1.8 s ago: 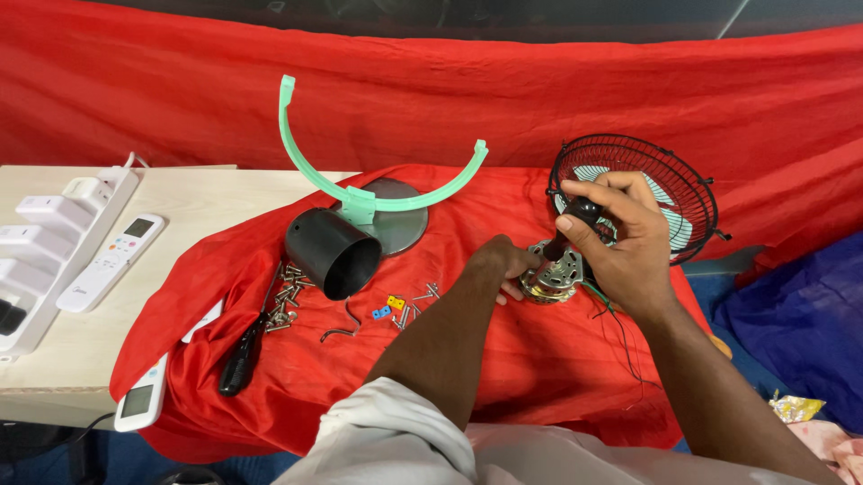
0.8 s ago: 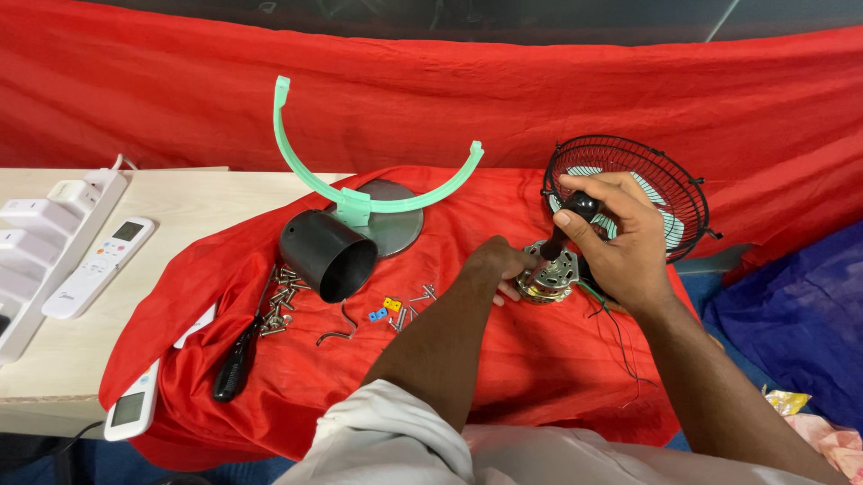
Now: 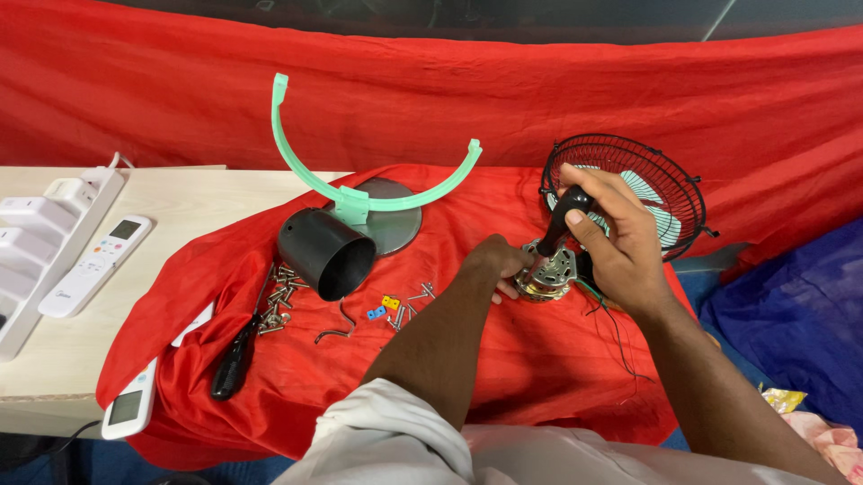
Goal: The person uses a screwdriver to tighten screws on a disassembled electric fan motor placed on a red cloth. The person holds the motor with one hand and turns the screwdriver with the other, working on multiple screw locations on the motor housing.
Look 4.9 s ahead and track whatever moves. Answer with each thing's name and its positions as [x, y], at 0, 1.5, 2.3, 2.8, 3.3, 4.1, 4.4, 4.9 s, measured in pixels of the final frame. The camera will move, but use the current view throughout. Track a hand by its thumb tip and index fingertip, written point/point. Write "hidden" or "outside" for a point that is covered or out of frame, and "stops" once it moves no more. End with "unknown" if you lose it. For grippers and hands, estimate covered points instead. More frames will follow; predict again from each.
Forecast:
black-handled screwdriver: [558, 229] [559, 227] [555, 225] [559, 228] [563, 231] [587, 232] [572, 231] [561, 233]
right hand: [566, 215]/[563, 171] [564, 209]/[571, 171] [562, 223]/[553, 177] [554, 216]/[563, 184] [564, 232]/[558, 199] [586, 222]/[610, 181] [564, 227]/[582, 176] [562, 239]/[543, 185]

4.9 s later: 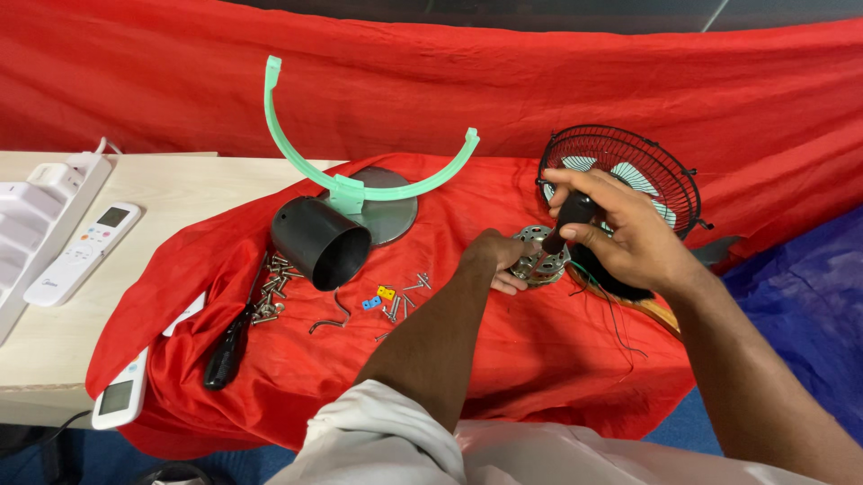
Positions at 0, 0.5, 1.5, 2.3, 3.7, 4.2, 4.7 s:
black-handled screwdriver: [565, 226] [571, 226] [560, 222] [570, 225] [588, 228] [560, 247] [571, 231]
left hand: [539, 244]/[529, 257] [541, 247]/[530, 261] [537, 250]/[520, 263] [538, 250]/[535, 230] [547, 258]/[543, 221] [557, 250]/[561, 237] [564, 253]/[563, 236]
right hand: [566, 233]/[549, 178] [572, 227]/[563, 174] [567, 225]/[552, 167] [563, 219]/[572, 185] [590, 216]/[608, 174] [570, 260]/[555, 235] [566, 235]/[579, 196]

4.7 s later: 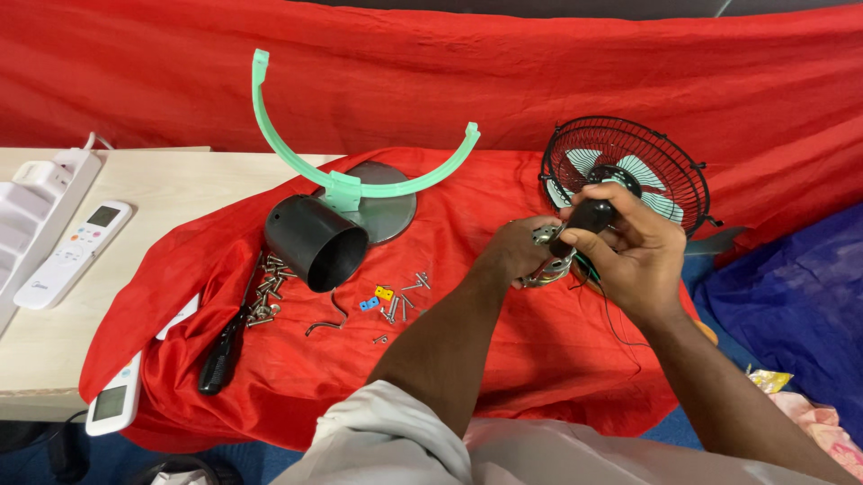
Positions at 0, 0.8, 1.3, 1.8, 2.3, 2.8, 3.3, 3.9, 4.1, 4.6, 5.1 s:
black-handled screwdriver: [574, 230] [583, 232] [575, 226] [577, 227] [607, 218] [557, 247] [586, 222] [581, 225] stops
left hand: [566, 250]/[565, 232] [560, 257]/[561, 229] [564, 257]/[557, 229] [561, 257]/[560, 230] [558, 250]/[550, 219] [549, 250]/[554, 223] [566, 253]/[558, 227] stops
right hand: [569, 234]/[582, 194] [586, 236]/[590, 202] [583, 229]/[572, 179] [575, 230]/[579, 189] [599, 206]/[621, 174] [564, 252]/[547, 220] [591, 225]/[599, 170] [571, 228]/[589, 180] [565, 239]/[590, 195] [580, 236]/[590, 194] [584, 236]/[585, 188]

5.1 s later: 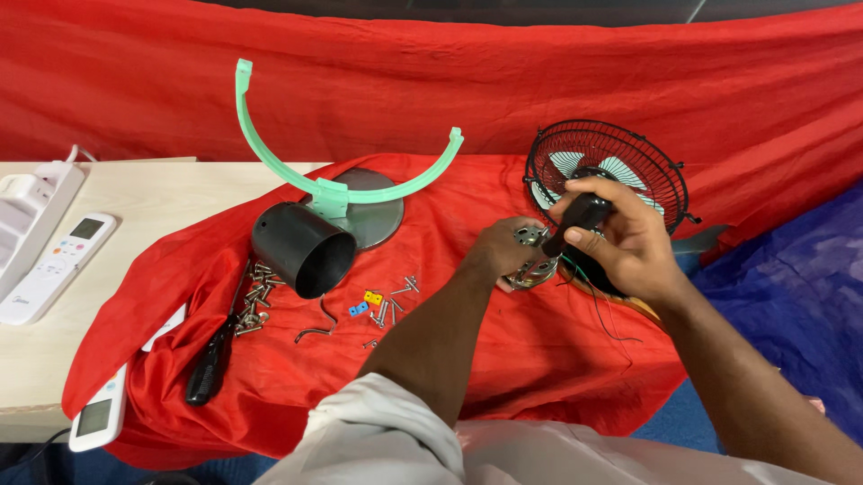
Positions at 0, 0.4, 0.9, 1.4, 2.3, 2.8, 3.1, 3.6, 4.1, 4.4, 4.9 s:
black-handled screwdriver: [569, 228] [565, 227] [561, 233] [552, 220] [568, 221] [583, 237] [610, 260] [613, 271] [603, 271] [612, 276] [622, 277]
left hand: [548, 255]/[543, 227] [546, 253]/[543, 225] [537, 250]/[546, 224] [550, 259]/[546, 225] [552, 261]/[551, 231] [543, 253]/[524, 222] [544, 251]/[499, 234] [521, 288]/[484, 247] [407, 284]/[412, 269] [416, 275]/[410, 267] [424, 268]/[415, 268]
right hand: [568, 234]/[567, 187] [570, 233]/[572, 196] [570, 242]/[559, 207] [555, 228]/[554, 185] [560, 215]/[581, 174] [575, 230]/[610, 189] [604, 258]/[642, 227] [610, 259]/[639, 232] [599, 260]/[626, 232] [608, 265]/[637, 237] [620, 267]/[647, 239]

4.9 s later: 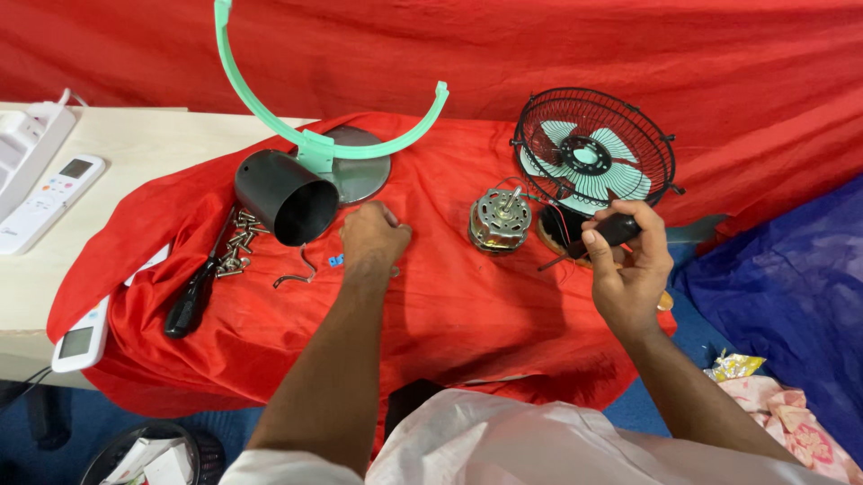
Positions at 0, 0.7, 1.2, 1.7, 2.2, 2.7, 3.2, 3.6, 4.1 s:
left hand: [403, 230]/[394, 229] [475, 236]/[477, 228] [455, 279]/[445, 263] [386, 238]/[387, 232] [400, 234]/[402, 234] [387, 234]/[391, 229] [390, 237]/[391, 230] [442, 229]/[447, 229] [453, 227]/[456, 226]

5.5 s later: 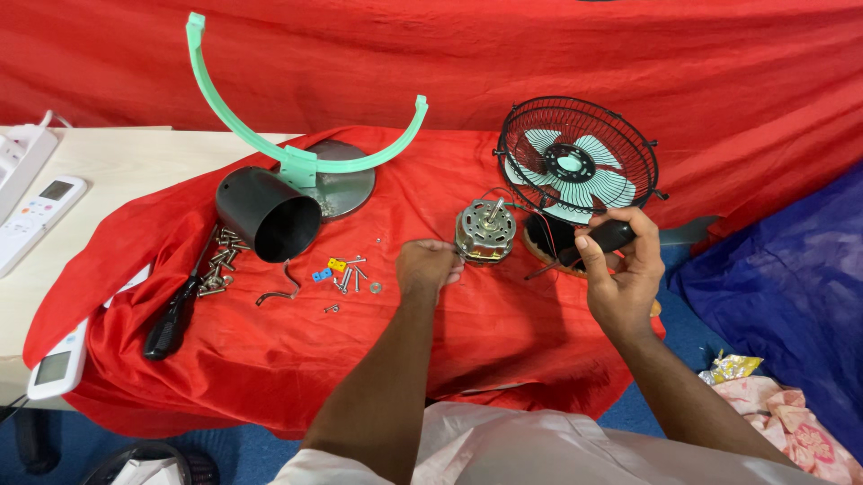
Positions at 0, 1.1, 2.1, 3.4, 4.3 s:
black-handled screwdriver: [584, 245] [577, 239] [524, 179] [507, 177] [504, 183]
left hand: [456, 258]/[455, 251] [476, 216]/[459, 247] [479, 225]/[460, 252] stops
right hand: [581, 238]/[612, 210] [577, 233]/[602, 202] [521, 172]/[544, 119] [512, 174]/[519, 117] [504, 179]/[510, 126]

